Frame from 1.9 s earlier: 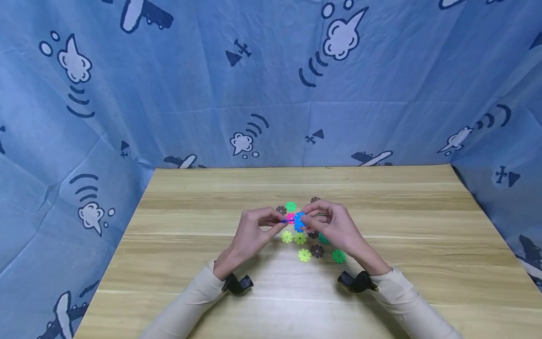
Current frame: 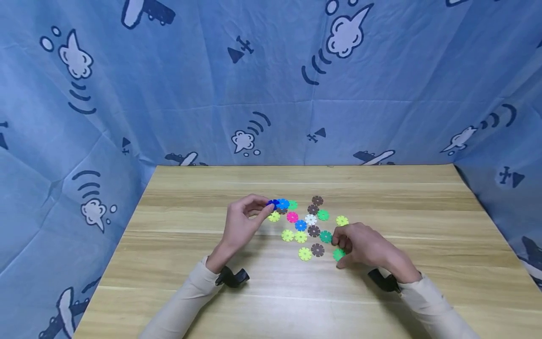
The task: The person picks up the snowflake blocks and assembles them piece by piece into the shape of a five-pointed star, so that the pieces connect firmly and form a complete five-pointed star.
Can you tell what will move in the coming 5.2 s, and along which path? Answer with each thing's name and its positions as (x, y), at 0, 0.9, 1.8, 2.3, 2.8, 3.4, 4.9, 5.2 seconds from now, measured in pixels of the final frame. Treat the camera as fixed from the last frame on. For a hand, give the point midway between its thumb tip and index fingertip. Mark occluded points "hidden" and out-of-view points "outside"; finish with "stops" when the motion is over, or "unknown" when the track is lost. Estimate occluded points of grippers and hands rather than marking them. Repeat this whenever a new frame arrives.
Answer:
dark blue snowflake block: (274, 203) (275, 208) (288, 218) (288, 219) (291, 221) (289, 223) (262, 224) (260, 229)
light blue snowflake block: (283, 204) (284, 210) (295, 219) (294, 219) hidden hidden (267, 230) (265, 235)
green snowflake block: (340, 254) (331, 235) (302, 217) (300, 219) (300, 222) (299, 223) (269, 226) (268, 229)
left hand: (283, 206) (285, 210) (298, 220) (299, 222) (299, 224) (298, 225) (273, 222) (270, 226)
right hand: (343, 256) (343, 233) (316, 215) (314, 216) (312, 220) (309, 221) (343, 234) (344, 239)

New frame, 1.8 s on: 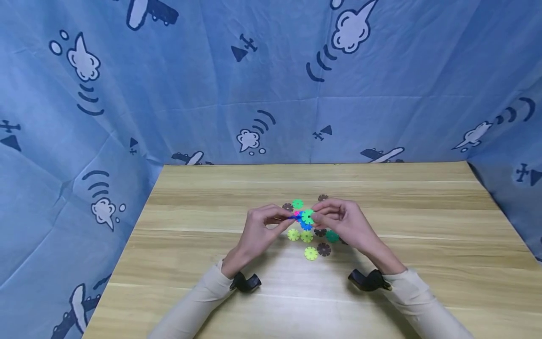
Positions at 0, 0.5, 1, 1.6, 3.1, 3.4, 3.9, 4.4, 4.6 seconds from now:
dark blue snowflake block: (293, 218) (293, 219) (296, 221) (294, 223) (267, 223) (265, 228) stops
light blue snowflake block: (300, 218) (299, 219) hidden hidden (272, 230) (271, 234) (268, 236) hidden hidden
green snowflake block: (307, 217) (305, 219) (305, 221) (304, 223) (275, 225) (273, 228) (270, 226) hidden hidden
left hand: (304, 219) (304, 221) (304, 223) (303, 224) (278, 222) (275, 225) (278, 220) (309, 236) (311, 239)
right hand: (322, 214) (319, 216) (317, 219) (315, 220) (349, 234) (351, 238) (357, 238) (352, 226) (352, 223)

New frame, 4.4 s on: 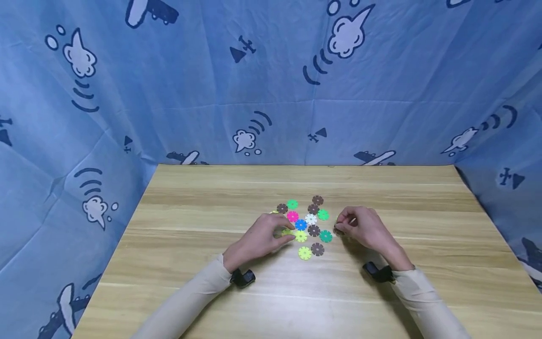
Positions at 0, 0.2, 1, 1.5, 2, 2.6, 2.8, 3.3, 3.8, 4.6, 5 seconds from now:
brown snowflake block: (338, 229) (336, 225) (331, 220) (325, 217) (318, 213) (304, 214) (301, 214) (300, 217) (301, 217) (301, 215) (293, 206)
yellow snowflake block: (287, 234) (287, 235) (284, 239) (281, 239) (283, 224) (286, 217) (288, 217) (290, 219) (291, 218) (293, 217) (282, 207)
left hand: (304, 235) (306, 239) (301, 241) (298, 242) (294, 228) (296, 219) (298, 219) (300, 221) (299, 220) (301, 219) (293, 210)
right hand: (346, 226) (345, 223) (341, 217) (337, 215) (331, 212) (316, 212) (312, 212) (310, 215) (311, 214) (312, 212) (341, 206)

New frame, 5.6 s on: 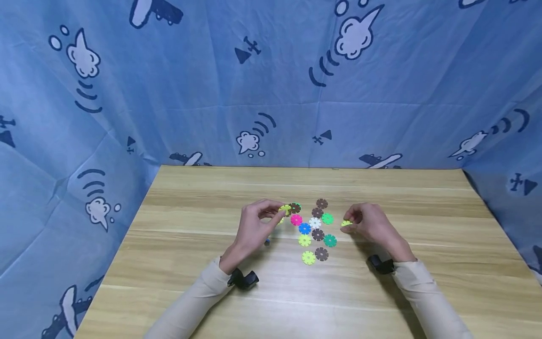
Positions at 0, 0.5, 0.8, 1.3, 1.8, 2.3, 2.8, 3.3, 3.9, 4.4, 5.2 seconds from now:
brown snowflake block: (294, 208) (293, 210) (295, 213) (299, 218) hidden hidden hidden hidden hidden (292, 221) (278, 247)
yellow snowflake block: (285, 208) (284, 210) (286, 211) (291, 216) (295, 217) (295, 220) (295, 221) (292, 219) (292, 219) (284, 214) (280, 239)
yellow snowflake block: (346, 223) (346, 218) (333, 215) (315, 215) (308, 217) (305, 218) (304, 219) (303, 219) (302, 218) (293, 213) (272, 240)
left hand: (295, 210) (294, 211) (296, 213) (300, 216) (304, 220) (306, 222) (305, 222) (304, 221) (304, 220) (293, 216) (282, 238)
right hand: (352, 226) (353, 220) (344, 214) (327, 213) (320, 215) (317, 216) (317, 217) (313, 216) (316, 214) (334, 223) (336, 242)

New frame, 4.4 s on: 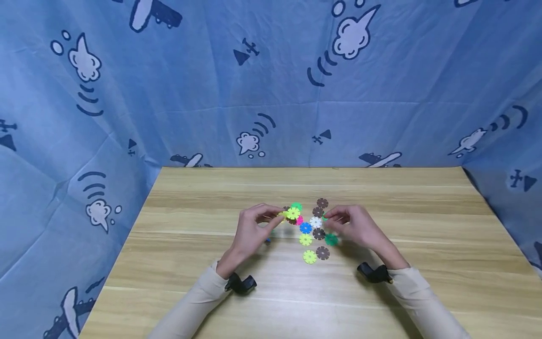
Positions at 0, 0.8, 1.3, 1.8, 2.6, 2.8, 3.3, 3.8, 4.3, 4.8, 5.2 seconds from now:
brown snowflake block: (292, 220) (279, 247) (275, 251) stops
yellow snowflake block: (285, 214) (280, 239) (276, 244) stops
yellow snowflake block: (293, 213) (273, 240) (268, 244) stops
teal snowflake block: (331, 239) (331, 240) (336, 234) (338, 230) (341, 228) (342, 226) (345, 219) (343, 216) (330, 214) (319, 212) (311, 213)
yellow snowflake block: (278, 221) (278, 221) (278, 221) (278, 221) (280, 218) (279, 218) (276, 213) (278, 207) (285, 205) (293, 207) (298, 211)
left hand: (294, 215) (283, 237) (278, 241) (275, 229) (290, 216) (290, 217) (288, 214) (287, 208) (293, 206) (303, 209) (307, 213)
right hand: (334, 222) (337, 241) (342, 237) (344, 234) (347, 230) (349, 229) (351, 222) (350, 215) (340, 213) (328, 211) (322, 210)

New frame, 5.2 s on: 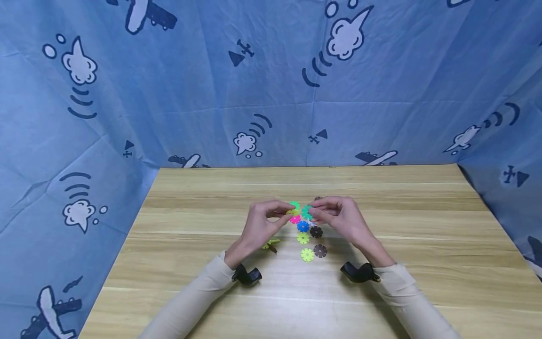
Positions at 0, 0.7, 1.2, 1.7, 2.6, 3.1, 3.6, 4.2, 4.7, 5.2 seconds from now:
teal snowflake block: (307, 213) (306, 216) (304, 216) (303, 218) (301, 211) (291, 204) (289, 212) (293, 207) (293, 207) (297, 210)
yellow snowflake block: (295, 212) (297, 215) (297, 215) (297, 217) (293, 209) (280, 202) (282, 205) (284, 203) (286, 206) (289, 210)
green snowflake block: hidden hidden hidden hidden hidden (324, 213) (327, 215) (325, 207) (317, 203) (305, 207)
left hand: (304, 213) (305, 215) (305, 215) (303, 218) (303, 211) (292, 203) (292, 204) (293, 207) (295, 209) (299, 212)
right hand: (319, 209) (317, 212) (316, 212) (314, 215) (320, 205) (334, 211) (335, 216) (337, 205) (330, 200) (319, 203)

